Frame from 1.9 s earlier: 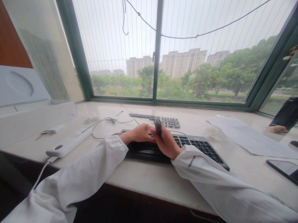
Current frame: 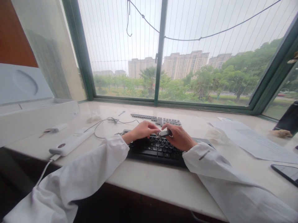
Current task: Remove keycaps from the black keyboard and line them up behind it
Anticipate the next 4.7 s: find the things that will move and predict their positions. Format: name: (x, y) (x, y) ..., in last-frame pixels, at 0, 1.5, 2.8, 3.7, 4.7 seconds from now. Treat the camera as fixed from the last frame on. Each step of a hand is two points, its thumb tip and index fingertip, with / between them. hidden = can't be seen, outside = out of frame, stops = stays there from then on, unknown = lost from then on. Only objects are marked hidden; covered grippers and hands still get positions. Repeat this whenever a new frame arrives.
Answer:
dark grey keycap puller tool: (165, 133) (166, 137) (164, 137) (160, 140) (160, 140)
left hand: (161, 131)/(159, 134) (161, 136)/(159, 133) (156, 131)/(156, 129) (148, 119)/(148, 118) (150, 119)/(151, 118)
right hand: (168, 135)/(162, 131) (169, 136)/(161, 132) (168, 137)/(161, 133) (166, 139)/(161, 136) (166, 139)/(161, 137)

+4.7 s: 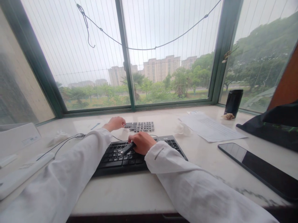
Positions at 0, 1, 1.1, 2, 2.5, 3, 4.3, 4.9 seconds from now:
dark grey keycap puller tool: (129, 147) (137, 131) (137, 129) (132, 126) (129, 129) (132, 127) hidden (130, 127)
left hand: (124, 126)/(125, 125) (122, 153)/(127, 149) stops
right hand: (134, 145)/(130, 143) (137, 130)/(137, 131) (139, 130)/(138, 128) (123, 123)/(130, 134) (119, 127)/(125, 137) (122, 124)/(128, 133) unknown

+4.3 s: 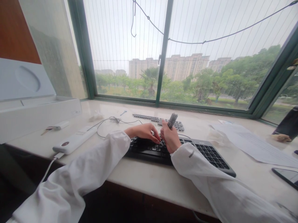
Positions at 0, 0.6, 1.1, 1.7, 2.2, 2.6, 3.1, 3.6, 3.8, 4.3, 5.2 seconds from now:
dark grey keycap puller tool: hidden (170, 122) (168, 122) (166, 122) (168, 121) (167, 121) (171, 121) (170, 122) (171, 122) (165, 124) (163, 126)

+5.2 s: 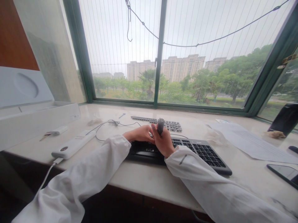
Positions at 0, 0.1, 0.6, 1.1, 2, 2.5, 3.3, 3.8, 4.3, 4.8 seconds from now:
dark grey keycap puller tool: (160, 127) (161, 127) (158, 128) (170, 122) (171, 123) (164, 123) (160, 124) stops
left hand: (157, 142)/(157, 140) (157, 142)/(157, 140) (157, 142)/(159, 138) (159, 145)/(158, 143) (157, 145)/(157, 143) (158, 145)/(156, 143) (156, 144)/(155, 142) (157, 144)/(161, 135) (156, 143)/(160, 138) (156, 143)/(156, 140)
right hand: (153, 125)/(155, 135) (153, 125)/(155, 135) (152, 128)/(153, 135) (161, 119)/(162, 130) (162, 119)/(165, 129) (156, 122)/(158, 132) (151, 124)/(154, 133) (149, 126)/(153, 134) (150, 125)/(152, 132) (152, 125)/(153, 133)

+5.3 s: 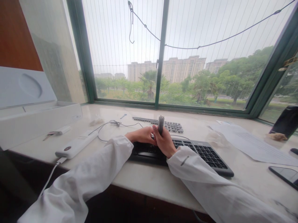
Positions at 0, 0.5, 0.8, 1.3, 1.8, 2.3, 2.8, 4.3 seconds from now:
dark grey keycap puller tool: (161, 125) (160, 126) (159, 126) (167, 122) (162, 127) (161, 130) (163, 131) (166, 131)
small black keycap: hidden hidden hidden hidden (157, 130) (153, 127) (150, 126) (149, 122)
left hand: (158, 144)/(162, 138) (158, 144)/(162, 139) (158, 144)/(161, 139) (159, 143)/(158, 141) (157, 132)/(157, 130) (153, 128)/(153, 126) (150, 127)/(149, 125) (149, 122)/(149, 121)
right hand: (154, 126)/(155, 133) (153, 127)/(154, 134) (152, 128)/(154, 133) (161, 121)/(162, 127) (160, 128)/(162, 133) (164, 133)/(165, 134) (169, 135)/(168, 134) (171, 136)/(170, 133)

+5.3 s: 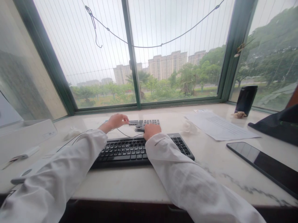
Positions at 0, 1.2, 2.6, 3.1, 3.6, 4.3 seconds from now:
dark grey keycap puller tool: (141, 129) (133, 124) hidden (131, 124) stops
left hand: (129, 123)/(129, 123) (125, 148)/(128, 145) stops
right hand: (146, 133)/(146, 131) (122, 124)/(131, 130) unknown

